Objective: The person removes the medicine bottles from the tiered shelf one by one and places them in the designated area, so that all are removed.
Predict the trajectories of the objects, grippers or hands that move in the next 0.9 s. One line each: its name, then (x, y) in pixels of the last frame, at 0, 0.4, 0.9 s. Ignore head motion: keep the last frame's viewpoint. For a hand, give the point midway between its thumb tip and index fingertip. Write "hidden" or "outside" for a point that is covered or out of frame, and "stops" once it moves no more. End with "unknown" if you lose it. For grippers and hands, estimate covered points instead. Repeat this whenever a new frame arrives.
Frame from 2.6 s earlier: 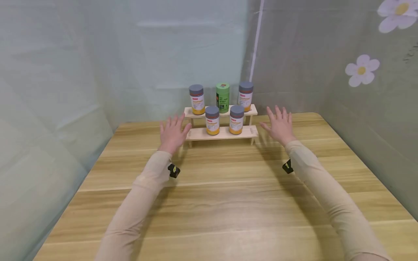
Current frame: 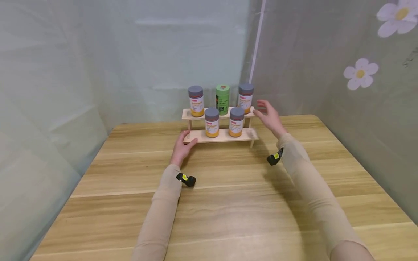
right hand: (249, 105) (247, 100) (242, 96)

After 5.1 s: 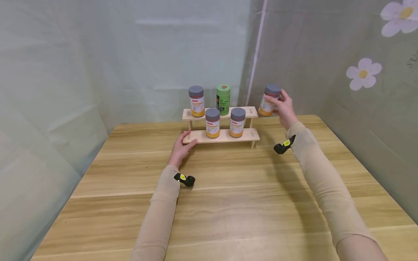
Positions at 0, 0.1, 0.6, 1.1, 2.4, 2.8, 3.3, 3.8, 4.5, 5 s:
gray-capped medicine bottle with white and orange label: (269, 100) (270, 102) (271, 108) (271, 116) (270, 124) stops
right hand: (262, 90) (263, 92) (263, 100) (264, 108) (264, 117) (264, 118) (264, 118) (265, 116) (258, 107) (251, 104)

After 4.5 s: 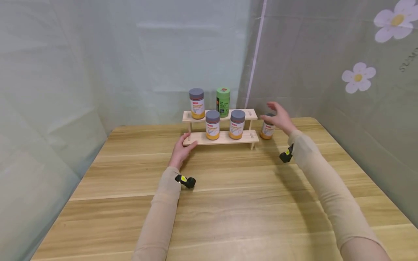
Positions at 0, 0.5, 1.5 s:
right hand: (257, 109) (251, 106) (234, 94)

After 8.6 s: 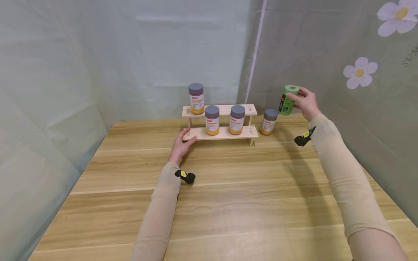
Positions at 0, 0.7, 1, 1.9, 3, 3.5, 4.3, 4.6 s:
green bottle: (289, 100) (290, 107) (290, 111) (286, 121) stops
right hand: (283, 89) (285, 97) (285, 101) (282, 111) (283, 113) (284, 112) (275, 96) (266, 96)

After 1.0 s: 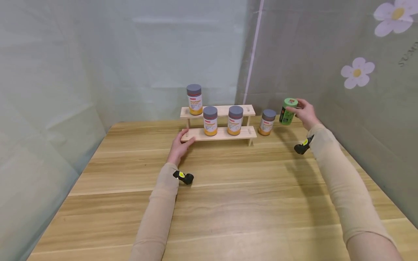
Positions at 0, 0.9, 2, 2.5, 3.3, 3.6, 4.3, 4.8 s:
green bottle: (288, 112) (284, 121) stops
right hand: (283, 102) (280, 111) (281, 113) (282, 112) (273, 96) (264, 96) (246, 94) (234, 91)

